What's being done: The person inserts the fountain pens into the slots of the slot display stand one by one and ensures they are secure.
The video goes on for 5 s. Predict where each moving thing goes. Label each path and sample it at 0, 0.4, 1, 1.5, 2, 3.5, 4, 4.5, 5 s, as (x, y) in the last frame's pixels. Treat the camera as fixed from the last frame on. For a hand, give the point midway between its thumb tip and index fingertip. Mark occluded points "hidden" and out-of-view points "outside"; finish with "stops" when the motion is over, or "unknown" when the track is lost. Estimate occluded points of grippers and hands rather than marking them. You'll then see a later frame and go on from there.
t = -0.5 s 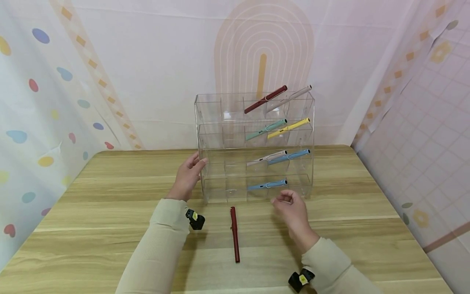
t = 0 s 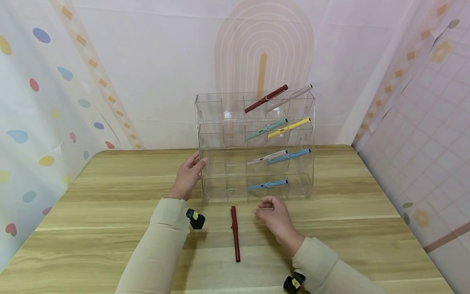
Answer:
dark red fountain pen: (236, 234) (236, 234) (236, 234) (236, 234) (236, 234) (243, 230) (251, 220) (269, 206) (291, 196)
right hand: (246, 205) (234, 207) (222, 209) (219, 210) (218, 212) (228, 202) (240, 192) (263, 180) (288, 172)

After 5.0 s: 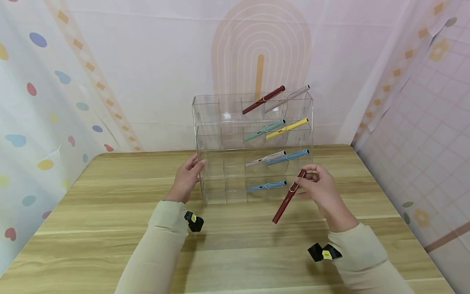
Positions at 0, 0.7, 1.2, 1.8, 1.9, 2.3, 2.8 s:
dark red fountain pen: (289, 197) (305, 185) (308, 173) (294, 175) (293, 176) (290, 177) hidden
right hand: (286, 173) (305, 167) (311, 163) (297, 167) (296, 168) (290, 171) unknown

